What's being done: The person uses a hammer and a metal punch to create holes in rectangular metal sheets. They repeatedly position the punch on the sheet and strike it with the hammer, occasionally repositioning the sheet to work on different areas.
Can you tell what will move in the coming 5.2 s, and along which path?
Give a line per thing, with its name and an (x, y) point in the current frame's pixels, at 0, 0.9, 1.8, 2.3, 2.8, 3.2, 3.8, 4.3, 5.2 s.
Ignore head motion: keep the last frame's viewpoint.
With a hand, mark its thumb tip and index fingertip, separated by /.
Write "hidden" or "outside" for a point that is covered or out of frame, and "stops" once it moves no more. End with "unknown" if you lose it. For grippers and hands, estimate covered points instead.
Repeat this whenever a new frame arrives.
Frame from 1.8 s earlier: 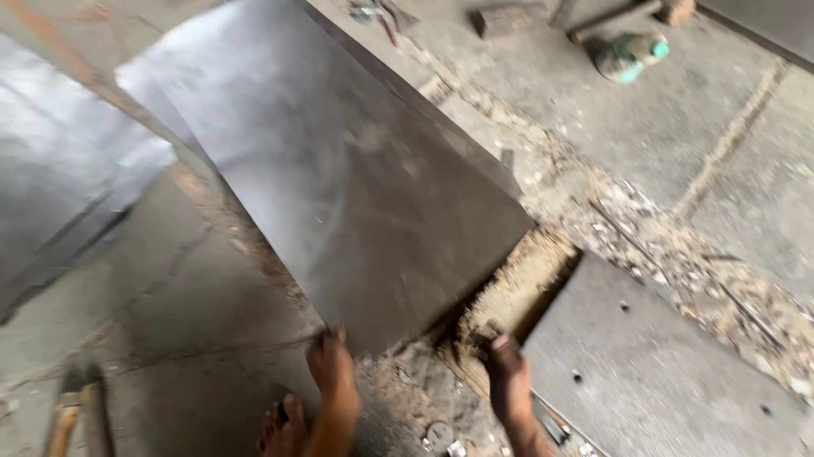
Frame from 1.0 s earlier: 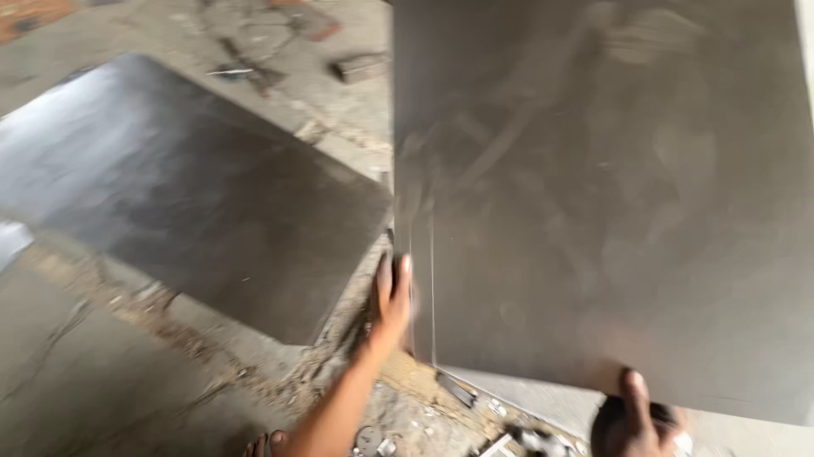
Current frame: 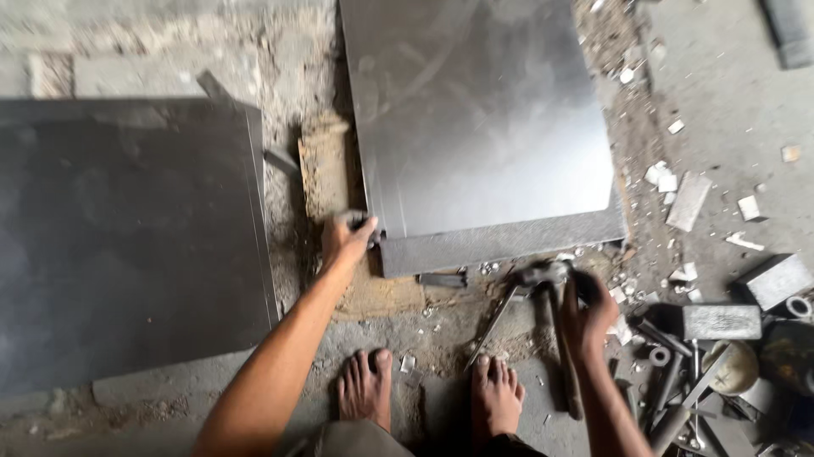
rectangular steel sheet with notched corners: (473, 102) (509, 140) (511, 152) stops
ball-peen hammer with wooden handle: (558, 328) (549, 313) (550, 316) (550, 316) (550, 322) (633, 294) (598, 263) (562, 287) (419, 257)
slim pointed metal punch: (492, 326) (492, 326) (504, 306) (393, 210) (392, 203) (459, 222) (454, 234) (457, 251) (393, 200)
left hand: (376, 222)/(371, 220) (415, 212)/(410, 214) (499, 320)/(487, 324) (402, 211)/(399, 201) (401, 205)/(386, 188) (458, 224)/(462, 221) (448, 233)/(467, 226) (462, 250)/(475, 250) (411, 206)/(404, 191)
right hand: (568, 279)/(573, 272) (544, 366)/(552, 344) (550, 363)/(543, 353) (560, 363)/(547, 342) (557, 392)/(566, 355) (629, 382)/(634, 353) (598, 343)/(610, 294) (592, 357)/(611, 317) (489, 303)/(499, 273)

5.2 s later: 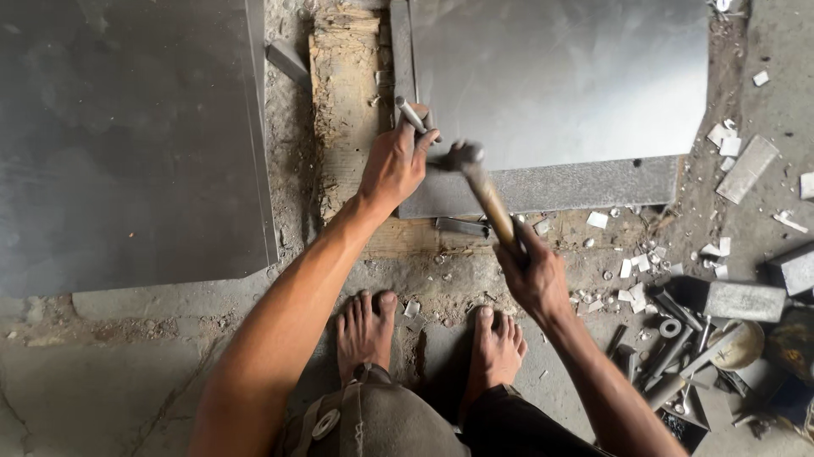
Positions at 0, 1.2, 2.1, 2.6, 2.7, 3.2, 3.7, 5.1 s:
rectangular steel sheet with notched corners: (557, 70) (557, 70) (534, 90) stops
ball-peen hammer with wooden handle: (492, 207) (489, 225) (545, 264) (546, 264) (550, 264) (629, 293) (803, 295) (491, 218)
slim pointed metal punch: (417, 123) (398, 103) (376, 145) (353, 127) (388, 136) (445, 142) (492, 169) (408, 138)
left hand: (429, 135)/(423, 116) (415, 122)/(412, 113) (393, 155)/(387, 160) (372, 126)/(368, 114) (390, 125)/(367, 107) (454, 134)/(461, 125) (471, 166)/(508, 157) (417, 139)/(413, 130)
right hand: (506, 255)/(519, 223) (500, 272)/(515, 239) (536, 298)/(556, 275) (537, 300)/(559, 274) (540, 304)/(560, 276) (597, 340)/(613, 310) (668, 324)/(704, 275) (504, 269)/(519, 236)

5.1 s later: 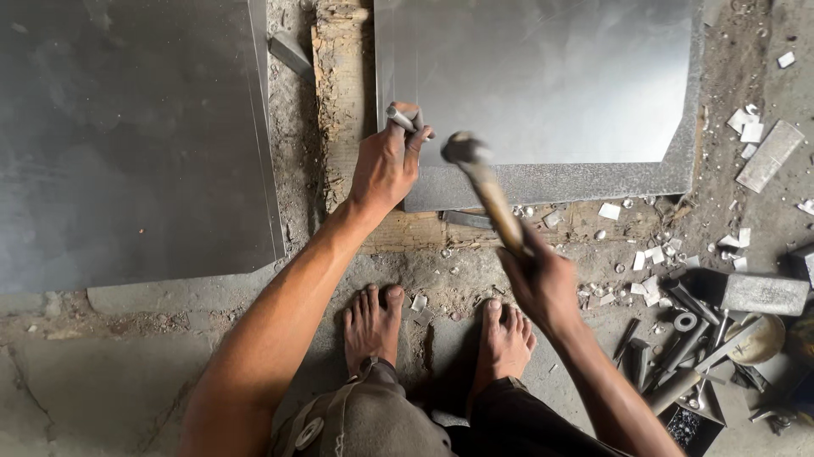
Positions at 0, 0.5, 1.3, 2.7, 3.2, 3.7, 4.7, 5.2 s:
rectangular steel sheet with notched corners: (532, 70) (522, 72) (450, 76) (482, 63) (482, 63) (482, 63) (420, 59) (374, 54)
ball-peen hammer with wooden handle: (496, 206) (546, 255) (543, 260) (803, 373) (633, 277) (531, 218) (570, 278) (576, 283)
slim pointed metal punch: (410, 126) (363, 158) (258, 152) (495, 159) (459, 196) (463, 121) (310, 170) (289, 144)
left hand: (419, 126)/(415, 117) (389, 159)/(379, 166) (277, 131)/(277, 138) (481, 160)/(506, 155) (482, 190)/(485, 188) (474, 125)/(471, 111) (332, 132)/(330, 154) (307, 110)/(304, 129)
right hand: (509, 258)/(524, 225) (541, 296)/(565, 274) (537, 295)/(561, 271) (636, 317)/(656, 273) (619, 336)/(649, 295) (542, 267)/(562, 232) (559, 321)/(583, 293) (565, 325)/(588, 299)

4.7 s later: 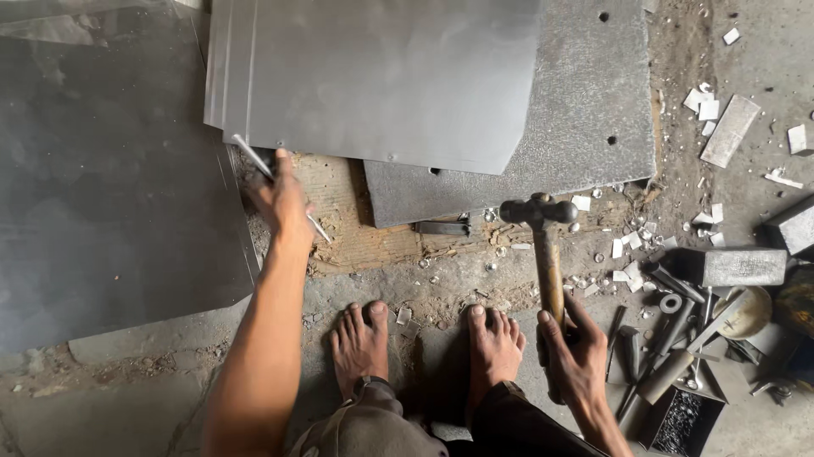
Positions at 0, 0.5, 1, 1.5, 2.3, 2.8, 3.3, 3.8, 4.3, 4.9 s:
rectangular steel sheet with notched corners: (371, 71) (330, 68) (342, 66) (352, 58) (352, 58) (352, 58) (352, 58) (352, 58) (364, 32) outside
ball-peen hammer with wooden handle: (549, 273) (555, 276) (552, 276) (551, 290) (594, 226) (595, 248) (577, 269) (508, 217) (560, 334) (571, 324)
slim pointed metal punch: (280, 187) (258, 161) (268, 156) (375, 144) (459, 159) (428, 142) (420, 128) (425, 129) (328, 174) (356, 253)
left hand: (298, 147)/(300, 168) (274, 126)/(273, 144) (289, 128)/(285, 150) (377, 137)/(352, 119) (457, 166)/(466, 164) (440, 156)/(441, 155) (438, 131)/(436, 122) (432, 132)/(429, 120) (345, 144)/(342, 164) (371, 235)/(366, 261)
right hand: (541, 317)/(564, 287) (547, 321)/(569, 293) (543, 320)/(563, 292) (545, 331)/(567, 300) (615, 312)/(632, 266) (598, 316)/(620, 267) (561, 307)/(589, 268) (520, 264)/(534, 236) (555, 347)/(560, 336) (569, 145)/(555, 162)

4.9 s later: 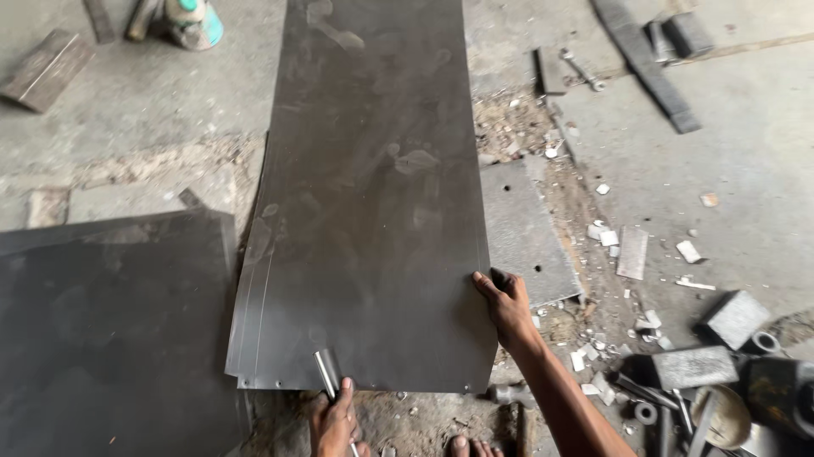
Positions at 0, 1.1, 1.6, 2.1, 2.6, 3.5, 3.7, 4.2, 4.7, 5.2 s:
rectangular steel sheet with notched corners: (369, 190) (478, 182) (486, 182) (486, 186) (474, 192) stops
ball-peen hammer with wooden handle: (524, 425) (493, 437) (500, 447) (498, 447) (515, 433) (545, 326) (453, 319) (500, 347) (385, 332) (437, 361)
slim pointed metal punch: (334, 400) (322, 315) (348, 304) (335, 308) (330, 298) (395, 296) (394, 299) (415, 305) (327, 292) (300, 311)
left hand: (346, 380)/(344, 406) (337, 311)/(338, 315) (358, 305)/(349, 301) (345, 306)/(341, 309) (330, 290)/(299, 280) (391, 298)/(409, 288) (394, 298)/(401, 286) (396, 313)/(413, 301) (337, 291)/(330, 285) (313, 303)/(289, 304)
right hand: (474, 276)/(471, 290) (492, 378)/(487, 370) (510, 428)/(507, 420) (513, 435)/(514, 432) outside/(523, 440) (509, 387)/(516, 351) (492, 377)/(500, 327) (516, 397)/(532, 348) (418, 364)/(423, 324) (452, 394)/(464, 365)

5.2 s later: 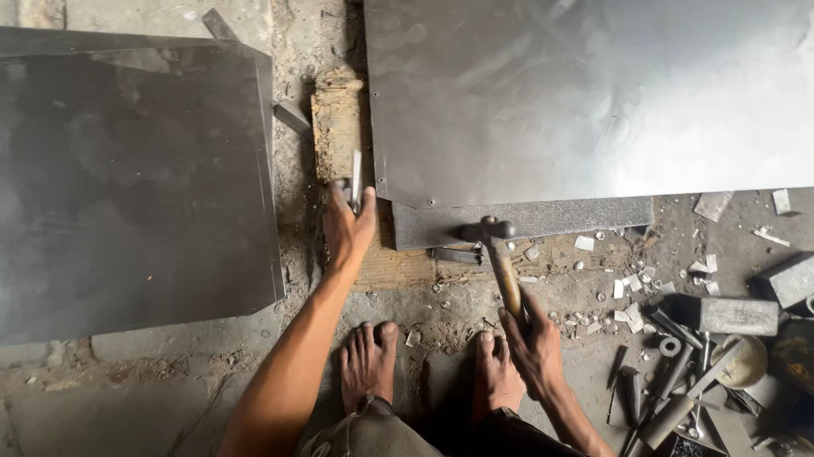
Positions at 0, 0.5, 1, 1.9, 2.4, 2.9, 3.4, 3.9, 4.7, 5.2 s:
rectangular steel sheet with notched corners: (595, 91) (592, 94) (562, 99) (552, 109) (552, 109) (552, 109) (552, 109) (552, 109) (552, 109) (518, 110)
ball-peen hammer with wooden handle: (505, 277) (467, 234) (532, 284) (533, 287) (577, 328) (743, 323) (575, 248) (616, 286) (502, 256) (566, 339)
slim pointed metal punch: (356, 190) (372, 189) (275, 185) (233, 192) (397, 186) (477, 192) (471, 196) (508, 221) (426, 188) (345, 249)
left hand: (371, 185)/(345, 180) (401, 191)/(363, 180) (306, 178)/(290, 177) (257, 181)/(253, 179) (395, 177)/(367, 162) (465, 191)/(478, 183) (457, 198)/(482, 189) (494, 227)/(512, 218) (431, 185)/(429, 183) (356, 215)/(348, 240)
right hand: (503, 309)/(519, 283) (480, 268)/(492, 238) (525, 319)/(545, 296) (525, 322)/(547, 297) (565, 358)/(590, 329) (656, 364)/(677, 328) (588, 304)/(594, 268) (601, 336)/(621, 296) (508, 303)/(518, 280) (647, 268)/(638, 288)

